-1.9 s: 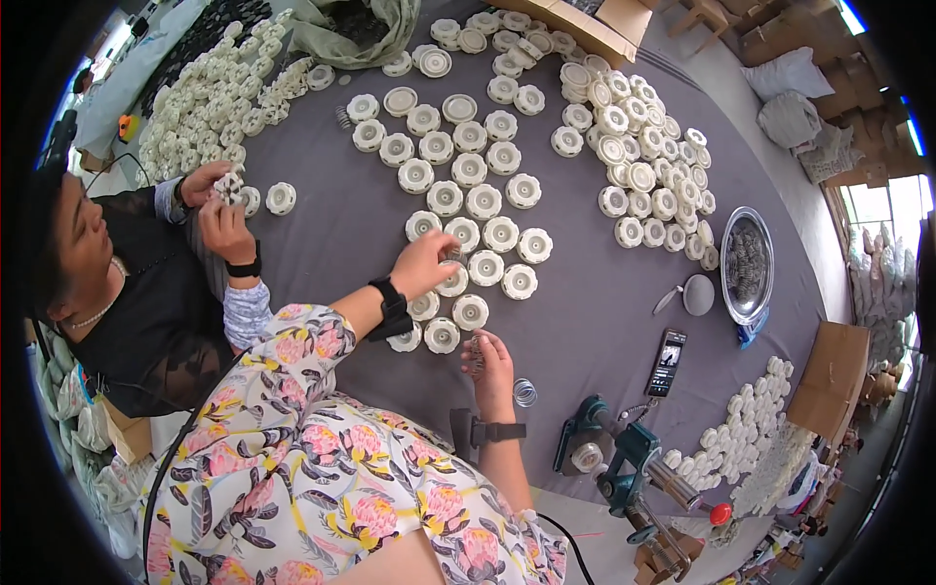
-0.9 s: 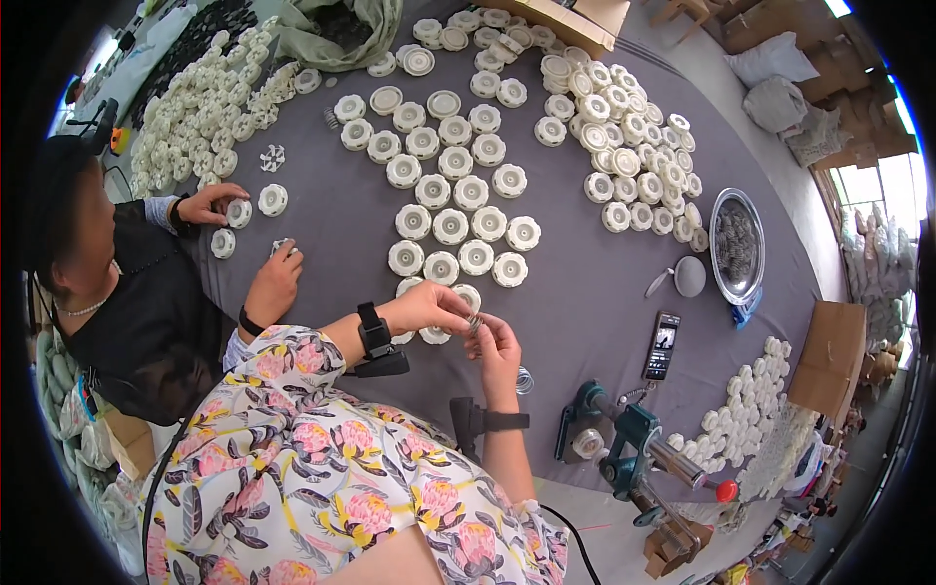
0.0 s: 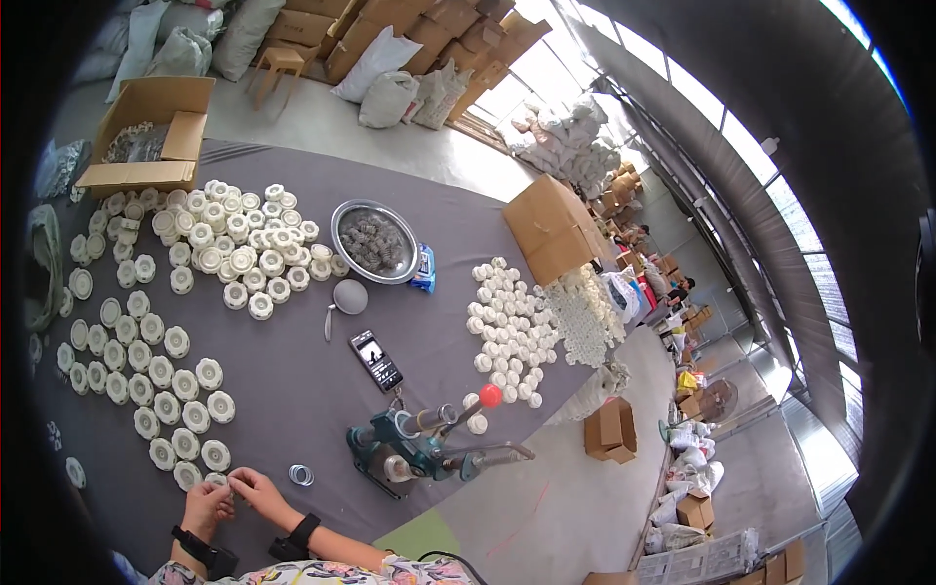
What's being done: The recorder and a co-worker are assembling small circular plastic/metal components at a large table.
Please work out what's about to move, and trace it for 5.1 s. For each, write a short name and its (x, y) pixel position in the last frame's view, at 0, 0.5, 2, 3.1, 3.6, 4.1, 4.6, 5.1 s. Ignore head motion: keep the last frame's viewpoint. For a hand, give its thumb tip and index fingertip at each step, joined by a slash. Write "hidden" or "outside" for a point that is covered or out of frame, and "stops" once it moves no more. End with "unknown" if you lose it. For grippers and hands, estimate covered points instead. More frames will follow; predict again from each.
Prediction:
small bunch of metal springs: (228, 484) (232, 480) (238, 475) (227, 459) (248, 461) (236, 466) (242, 477) (239, 468)
left hand: (227, 491)/(224, 493) (238, 493)/(237, 504) (211, 482)/(215, 515) (220, 457)/(218, 441) (200, 426)/(194, 415) (234, 471)/(226, 462) (232, 469)/(237, 489) (235, 468)/(237, 471)
right hand: (231, 478)/(228, 479) (230, 470)/(235, 485) (234, 462)/(241, 476) (226, 451)/(224, 456) (242, 443)/(241, 451) (239, 456)/(235, 462) (242, 468)/(240, 471) (242, 462)/(239, 460)

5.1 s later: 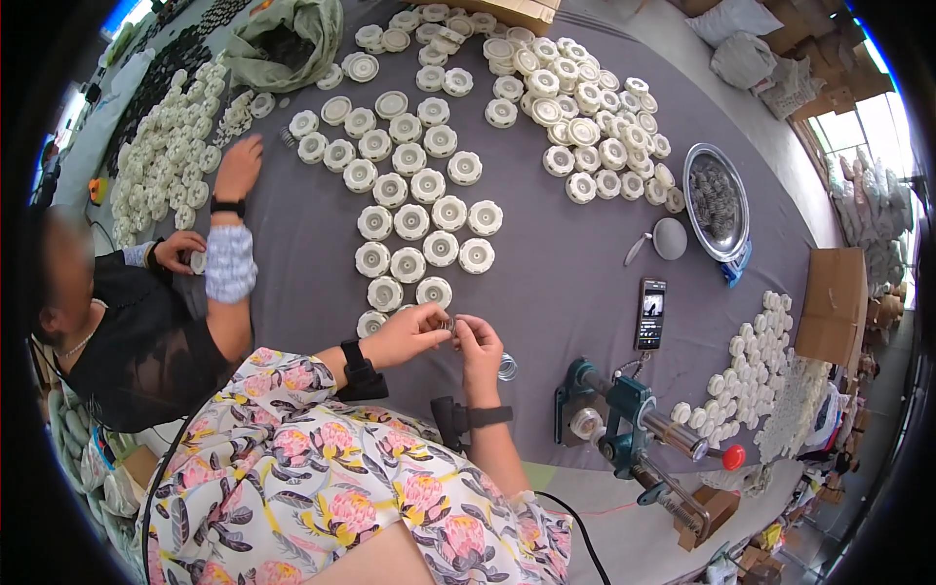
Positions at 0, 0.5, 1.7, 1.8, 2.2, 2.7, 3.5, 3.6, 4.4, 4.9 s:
small bunch of metal springs: (452, 328) (485, 317) (487, 319) (489, 318) (485, 320) hidden hidden hidden hidden hidden
single metal coil spring: hidden hidden hidden hidden hidden (478, 306) (476, 250) hidden hidden hidden
left hand: (448, 328)/(447, 329) (436, 257)/(443, 238) (474, 268)/(477, 253) (479, 270)/(481, 253) (474, 330)/(489, 313) (472, 317)/(478, 301) (480, 257)/(485, 244) (478, 308)/(487, 293) (439, 314)/(452, 301) (391, 271)/(394, 267)
right hand: (459, 324)/(457, 319) (495, 311)/(494, 307) (499, 308)/(487, 307) (501, 309)/(489, 305) (501, 308)/(489, 297) (487, 318)/(484, 300) (474, 378)/(468, 378) (485, 399)/(480, 400) (485, 394)/(479, 390) (466, 380)/(462, 382)

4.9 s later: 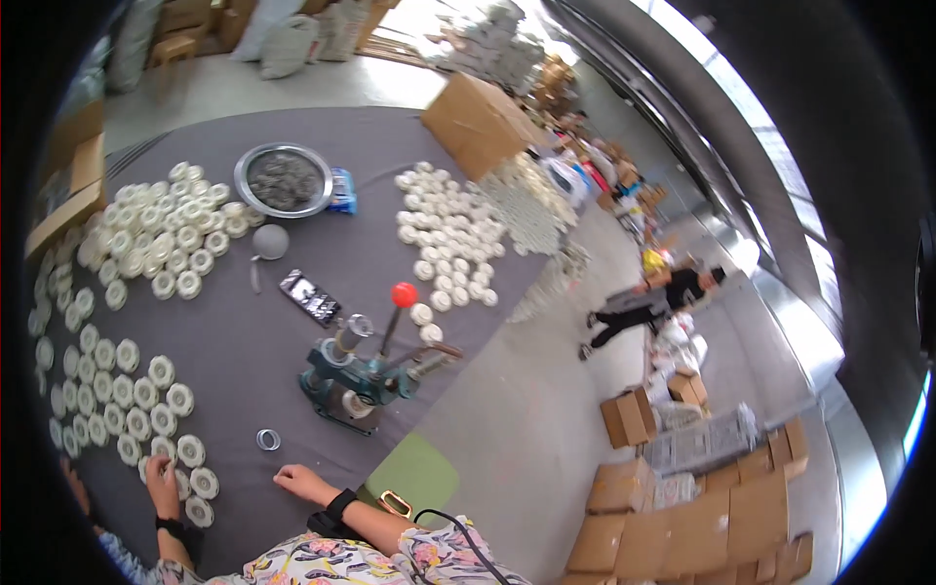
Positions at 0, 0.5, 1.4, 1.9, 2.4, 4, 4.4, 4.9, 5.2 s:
left hand: (169, 468)/(166, 463) (170, 456)/(172, 455) (154, 459)/(149, 452) (83, 405)/(72, 395) unknown
right hand: (275, 475)/(279, 480) (297, 500)/(300, 489) (296, 496)/(299, 486) (301, 480)/(314, 495) (322, 498)/(326, 495) (297, 489)/(309, 506) (294, 487)/(311, 500) (250, 461)/(258, 475) (192, 449)/(180, 452)

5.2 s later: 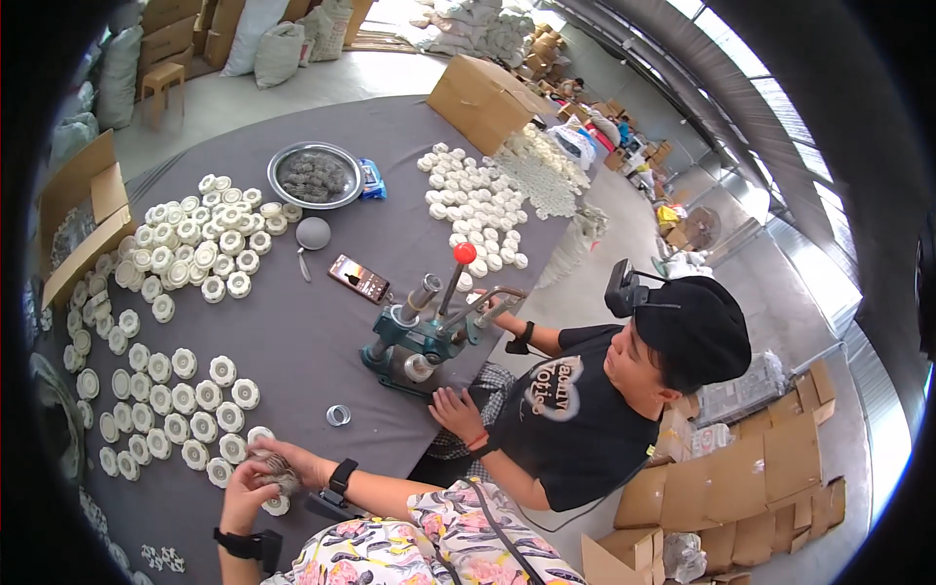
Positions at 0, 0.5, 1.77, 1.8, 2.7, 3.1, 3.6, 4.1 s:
large tangled bunch of metal springs: (276, 472) (308, 485) (295, 446) (296, 448) (287, 451) (295, 460) (286, 456) (253, 420)
left hand: (274, 488)/(270, 472) (310, 499)/(303, 488) (294, 480)/(290, 476) (292, 479)/(290, 476) (280, 475)/(298, 498) (300, 488)/(285, 484) (282, 479)/(300, 493) (267, 461)/(245, 435)
right hand: (265, 437)/(251, 445) (298, 459)/(292, 466) (281, 437)/(282, 427) (279, 433)/(279, 425) (273, 434)/(275, 418) (280, 438)/(284, 431) (272, 438)/(274, 428) (243, 400)/(246, 390)

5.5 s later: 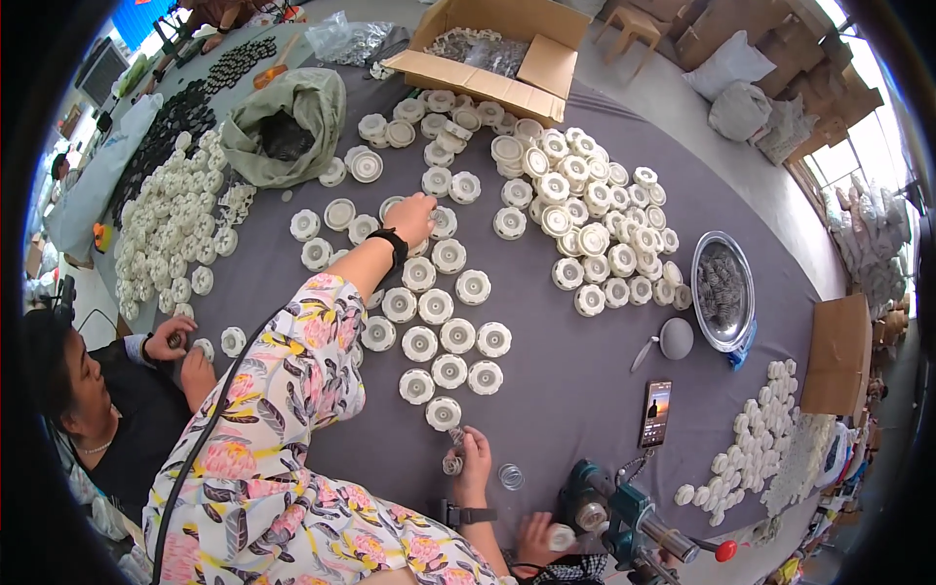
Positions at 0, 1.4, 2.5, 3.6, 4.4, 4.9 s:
large tangled bunch of metal springs: (453, 453) (454, 450) (454, 455) (429, 474) (429, 465) (439, 457)
left hand: (430, 223)/(431, 208) (441, 202)/(431, 198) (461, 460)/(485, 443) (422, 476)/(408, 475) (423, 440)/(408, 448) (414, 277)/(414, 261)
right hand: (469, 435)/(465, 430) (469, 435)/(466, 430) (473, 441)/(465, 428) (430, 457)/(434, 452) (431, 449)/(431, 435) (444, 440)/(446, 429)

